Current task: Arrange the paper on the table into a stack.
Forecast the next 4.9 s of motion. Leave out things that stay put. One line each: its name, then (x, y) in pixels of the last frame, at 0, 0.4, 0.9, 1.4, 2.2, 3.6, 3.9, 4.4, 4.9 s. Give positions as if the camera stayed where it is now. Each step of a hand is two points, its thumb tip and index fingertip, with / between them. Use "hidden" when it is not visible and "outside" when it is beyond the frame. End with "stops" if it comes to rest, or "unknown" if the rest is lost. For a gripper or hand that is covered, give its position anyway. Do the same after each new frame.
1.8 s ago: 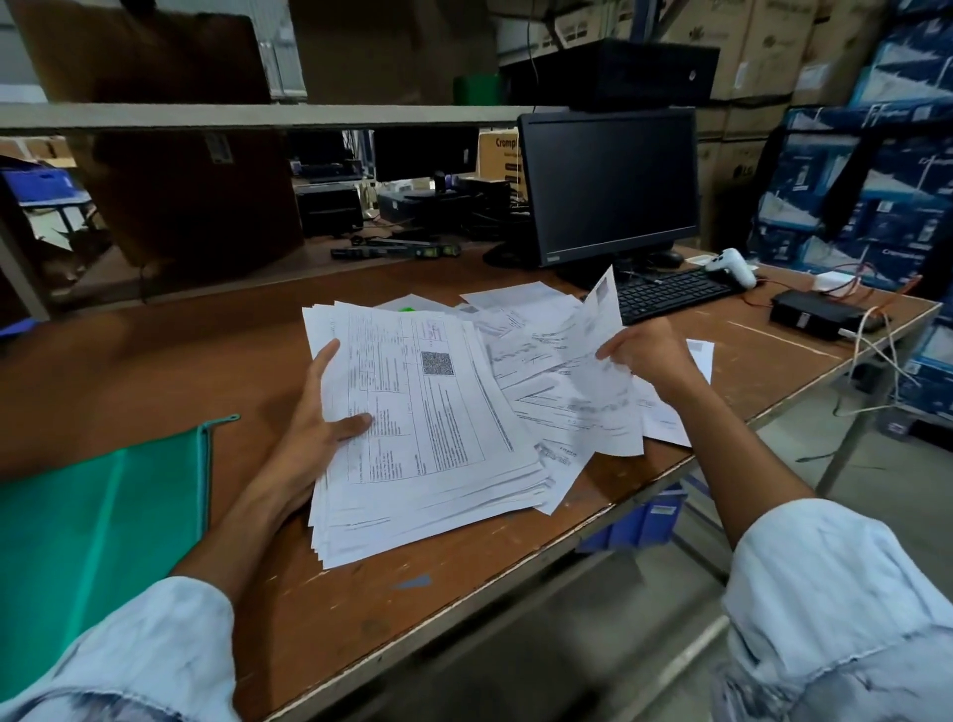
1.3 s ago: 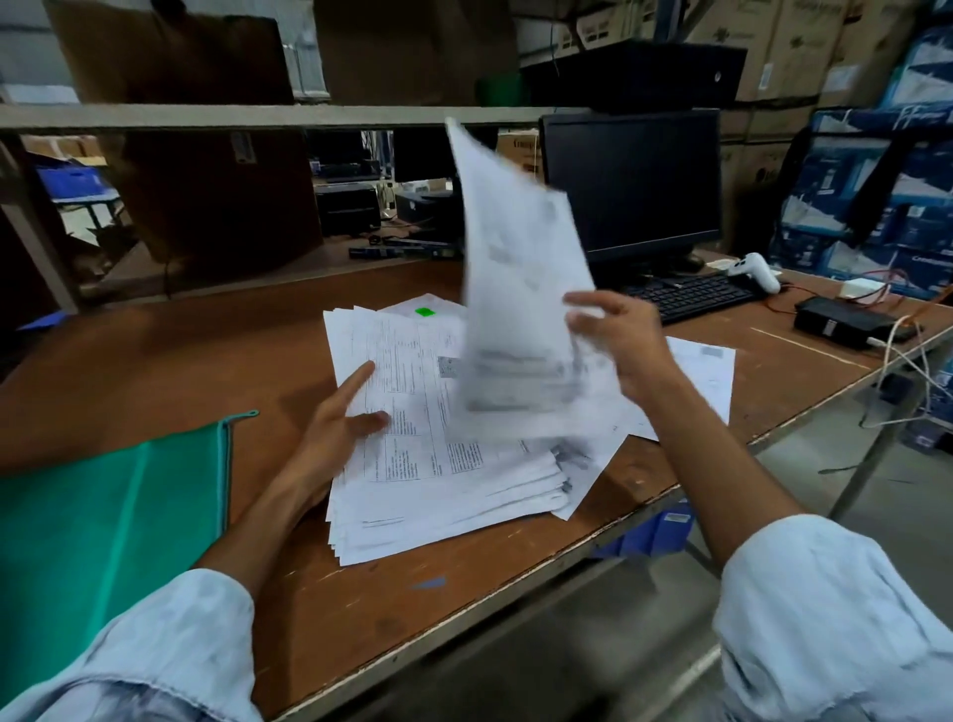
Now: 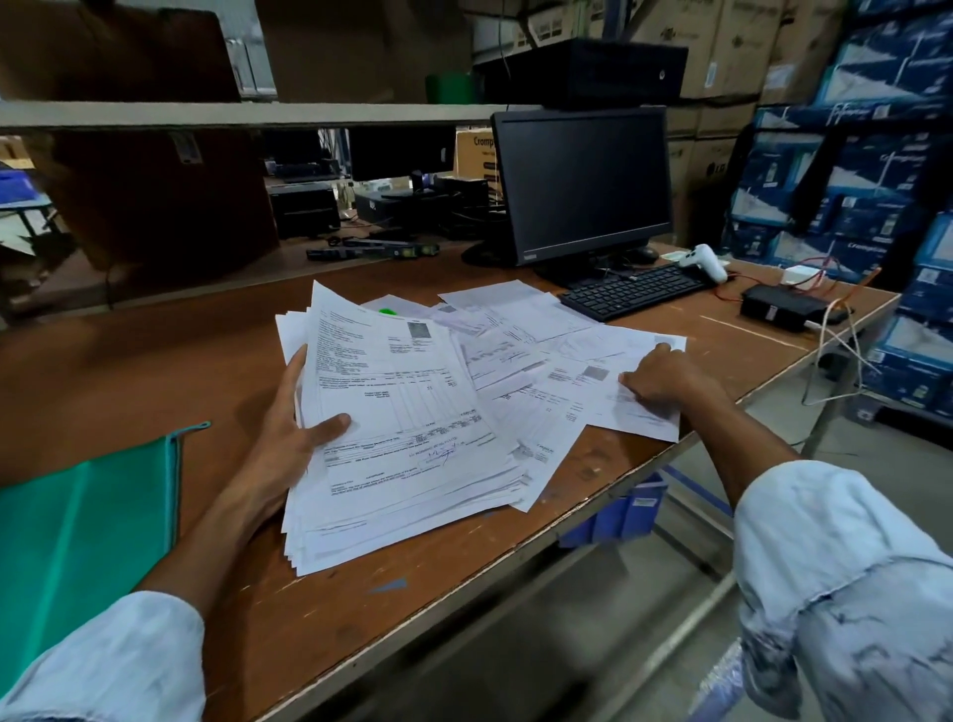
printed invoice sheet: (396, 402) (399, 403) (402, 404) (402, 402) (401, 403) (404, 404) (405, 408) (386, 419) hidden
printed invoice sheet: (610, 380) (611, 378) (611, 378) (600, 386) (588, 392) (620, 368) (619, 354) (439, 332) (382, 389)
left hand: (354, 417)/(318, 346) (357, 417)/(320, 347) (358, 419)/(320, 347) (359, 420)/(319, 348) (358, 422)/(320, 348) (359, 420)/(320, 346) (356, 423)/(348, 364) (338, 406)/(339, 370) (343, 419)/(333, 370)
right hand: (622, 366)/(654, 362) (628, 368)/(668, 358) (618, 368)/(673, 352) (636, 384)/(634, 366) (615, 392)/(636, 392) (668, 344)/(645, 330) (626, 317)/(603, 288) (488, 345)/(479, 331) (446, 361)/(461, 345)

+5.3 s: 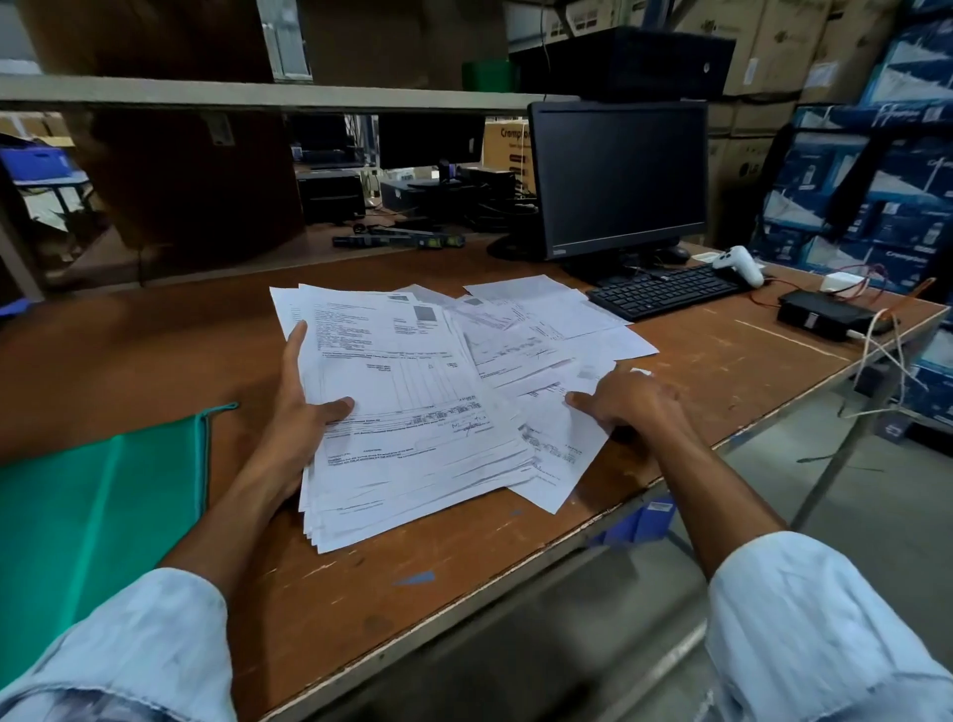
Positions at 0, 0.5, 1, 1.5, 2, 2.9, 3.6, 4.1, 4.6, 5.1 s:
printed invoice sheet: (563, 424) (555, 393) (573, 254) (410, 394) (395, 380) (389, 383) (379, 388) (375, 402) hidden hidden
printed invoice sheet: (514, 357) (514, 357) (514, 357) (514, 357) (490, 340) (507, 355) (508, 322) (468, 233) (381, 376) (367, 357)
printed sheet with green sticker: hidden hidden hidden hidden hidden hidden hidden hidden (537, 366) (494, 358)
left hand: (361, 402)/(309, 322) (358, 407)/(355, 359) (355, 404)/(347, 355) (364, 391)/(341, 343) (357, 399)/(347, 351) (341, 400)/(335, 351) (341, 402)/(336, 353) (342, 405)/(337, 356) (347, 398)/(316, 341) (316, 400)/(322, 349)
right hand: (571, 395)/(619, 414) (596, 370)/(569, 357) (569, 249)/(553, 238) (463, 388)/(453, 354) (504, 368)/(526, 376) (531, 366)/(567, 332) (544, 295)/(549, 296) (539, 272)/(537, 248) (460, 373)/(451, 366) (500, 329)/(508, 318)

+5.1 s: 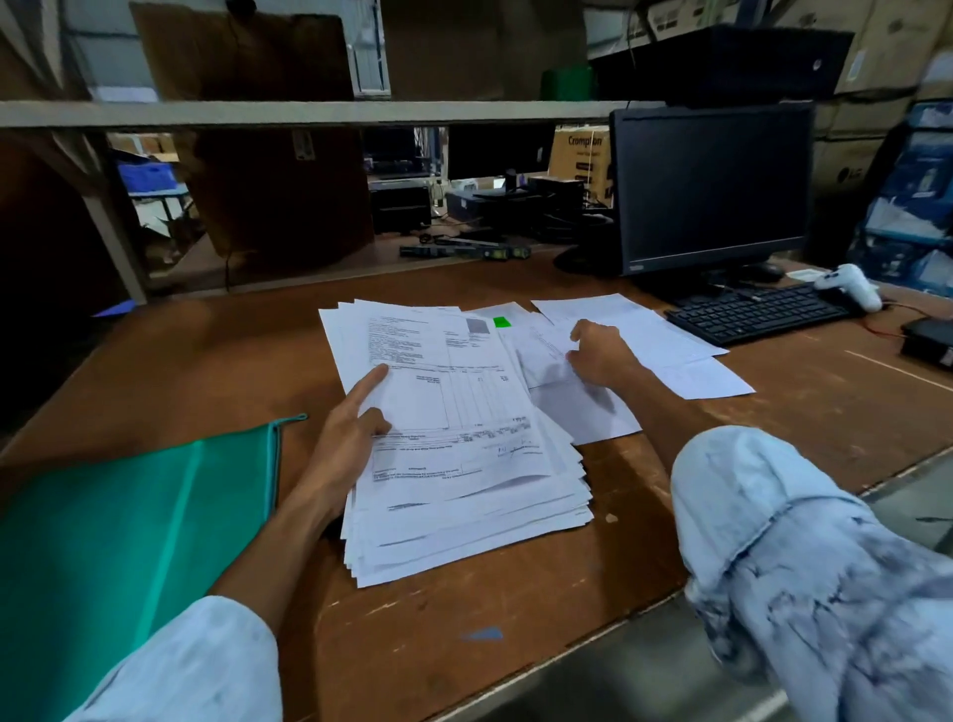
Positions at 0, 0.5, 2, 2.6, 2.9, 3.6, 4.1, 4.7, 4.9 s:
printed invoice sheet: (454, 402) (450, 408) (434, 407) hidden hidden hidden hidden hidden hidden
printed sheet with green sticker: (563, 381) (572, 382) (517, 326) (460, 416) (456, 412) (454, 420) hidden hidden hidden
half-blank sheet with green sticker: hidden hidden (608, 419) (608, 419) (570, 383) (518, 304) (460, 409) (449, 409) (451, 409)
printed form sheet: (625, 330) (625, 330) (625, 330) (625, 330) (625, 330) (625, 330) (625, 330) (617, 376) (621, 388)
left hand: (382, 419)/(391, 367) (385, 419)/(392, 369) (401, 403)/(397, 366) (405, 418)/(399, 370) (400, 412)/(393, 370) (393, 398)/(405, 377) (404, 417)/(402, 384) (387, 410)/(377, 353) (375, 416)/(399, 384)
right hand: (571, 350)/(578, 338) (563, 387)/(571, 365) (553, 371)/(545, 348) (552, 370)/(572, 357) (574, 401)/(612, 362) (569, 350)/(551, 324) (548, 361)/(563, 350) (596, 415)/(624, 427) (658, 364)/(673, 376)

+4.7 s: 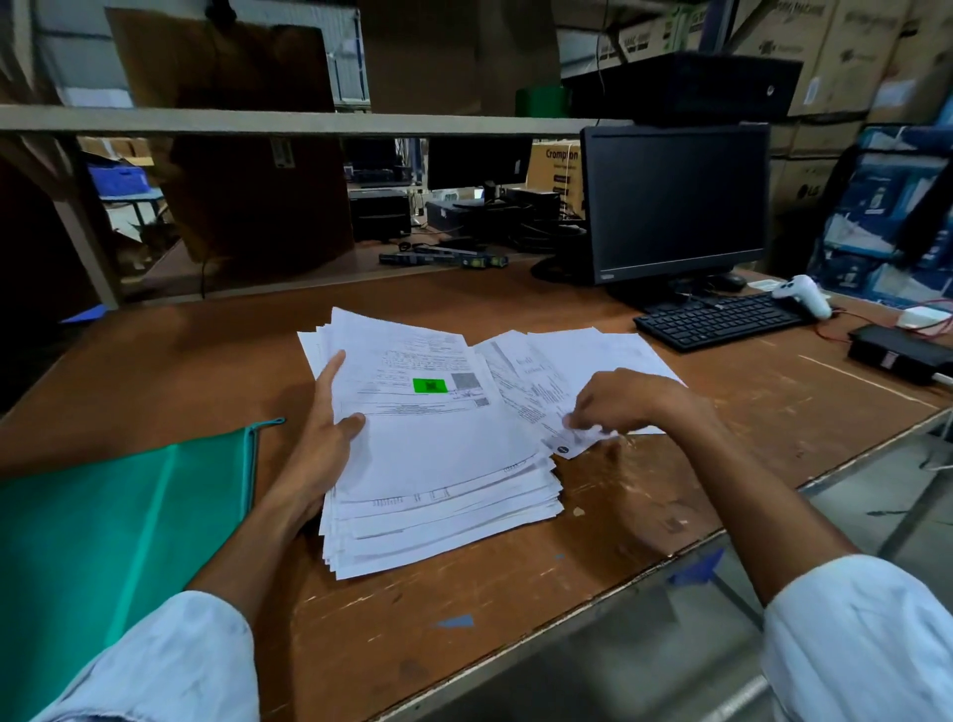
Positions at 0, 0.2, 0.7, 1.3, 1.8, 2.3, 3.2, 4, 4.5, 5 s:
printed form sheet: (573, 372) (584, 386) (580, 397) (580, 382) (527, 280) (430, 433) (433, 425) hidden hidden hidden
printed sheet with round logo: (524, 390) (524, 390) (524, 390) (524, 390) (524, 390) (524, 390) (557, 373) (434, 409) (431, 407) (437, 413)
printed sheet with QR code: (643, 365) (643, 365) (643, 365) (643, 365) (643, 365) (643, 365) (643, 365) (643, 365) (589, 399) (600, 404)
left hand: (364, 412)/(355, 356) (352, 418)/(376, 387) (387, 423)/(378, 386) (388, 422)/(378, 383) (387, 421)/(373, 381) (384, 428)/(381, 408) (390, 424)/(380, 373) (370, 393)/(389, 388) (368, 416)/(372, 377) (366, 418)/(367, 375)
right hand: (567, 415)/(593, 427) (625, 368)/(639, 379) (617, 415)/(647, 395) (623, 364)/(603, 330) (555, 348)/(541, 327) (486, 399)/(486, 390) (573, 358)/(571, 354) (499, 406)/(496, 391) (588, 379)/(653, 390) (622, 407)/(663, 381)

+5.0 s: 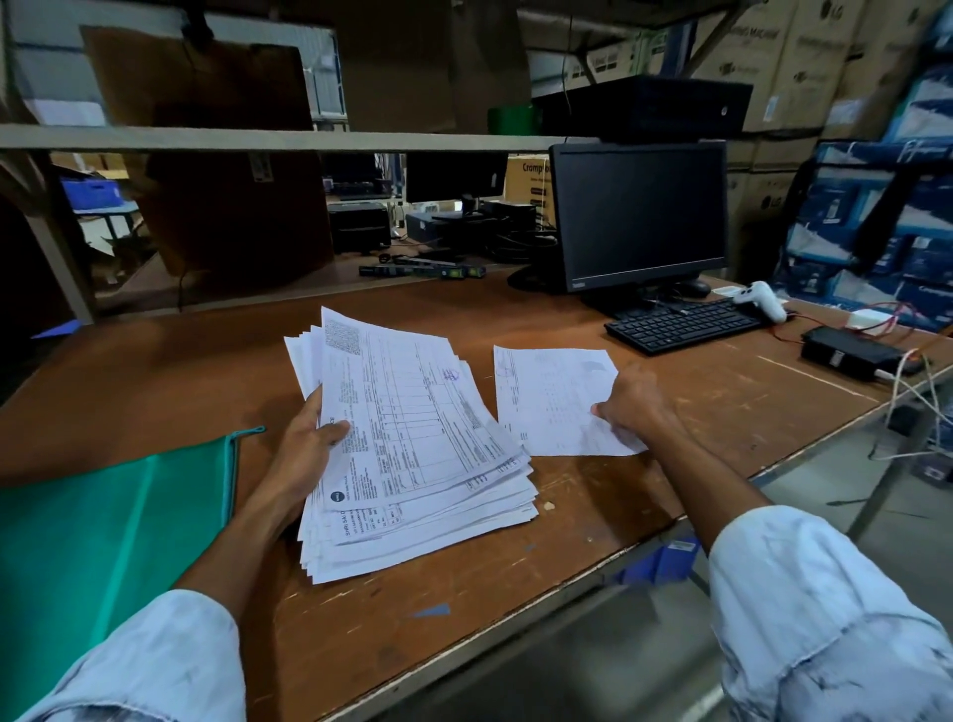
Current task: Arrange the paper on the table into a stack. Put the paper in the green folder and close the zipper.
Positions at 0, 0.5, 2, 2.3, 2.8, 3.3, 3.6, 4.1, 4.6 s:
stack of printed papers: (411, 454) (409, 451) (407, 419) (414, 444) (401, 395) (382, 321) (384, 316) (389, 308) (381, 318)
printed sheet with QR code: (563, 402) (557, 383) (392, 388) (400, 409) (402, 345) (367, 291) (358, 287) (370, 279) (362, 292)
left hand: (346, 423)/(346, 383) (343, 423)/(357, 381) (369, 415)/(313, 347) (363, 422)/(337, 384) (353, 391)/(309, 320) (318, 302)/(266, 246) (297, 292)/(269, 242) (302, 301)/(273, 240) (298, 268)/(274, 243)
right hand: (592, 408)/(630, 382) (592, 375)/(574, 361) (458, 398)/(463, 365) (452, 410)/(457, 348) (457, 385)/(451, 347) (439, 304)/(438, 263) (439, 289)/(478, 209) (452, 275)/(482, 214) (450, 282)/(462, 243)

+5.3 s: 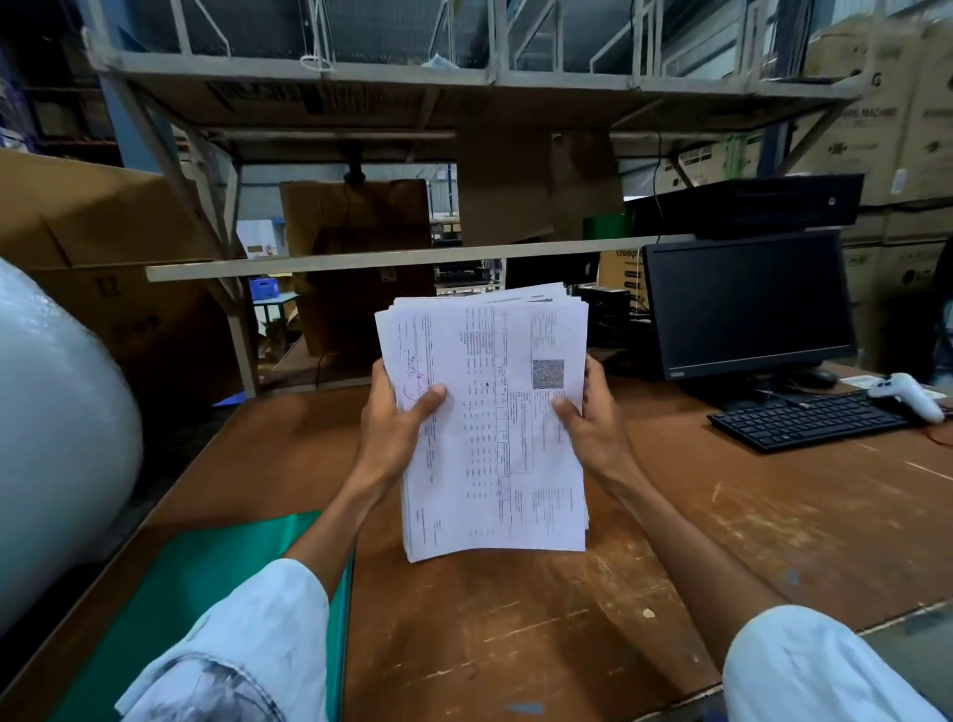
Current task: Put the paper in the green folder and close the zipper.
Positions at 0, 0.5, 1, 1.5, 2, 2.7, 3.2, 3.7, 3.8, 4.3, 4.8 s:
stack of printed papers: (488, 423) (487, 427) (485, 430) (486, 431) (486, 432) (481, 428) (484, 361) (479, 393) (478, 401) (481, 419) (481, 405)
printed sheet with QR code: (488, 423) (487, 427) (485, 430) (486, 431) (486, 432) (481, 428) (484, 361) (479, 393) (478, 401) (481, 419) (481, 405)
left hand: (444, 386)/(412, 359) (443, 397)/(414, 362) (431, 392)/(414, 363) (422, 394)/(413, 369) (420, 393)/(409, 368) (415, 402)/(375, 369) (423, 371)/(367, 311) (424, 394)/(372, 340) (423, 407)/(367, 352) (422, 421)/(380, 366) (418, 410)/(377, 359)
right hand: (553, 393)/(569, 356) (443, 312)/(450, 280) (428, 333)/(441, 276) (488, 326)/(506, 282) (414, 350)/(417, 297) (540, 401)/(579, 348) (556, 338)/(595, 287) (540, 398)/(573, 339) (541, 406)/(574, 348) (550, 403)/(573, 353) (544, 395)/(573, 340)

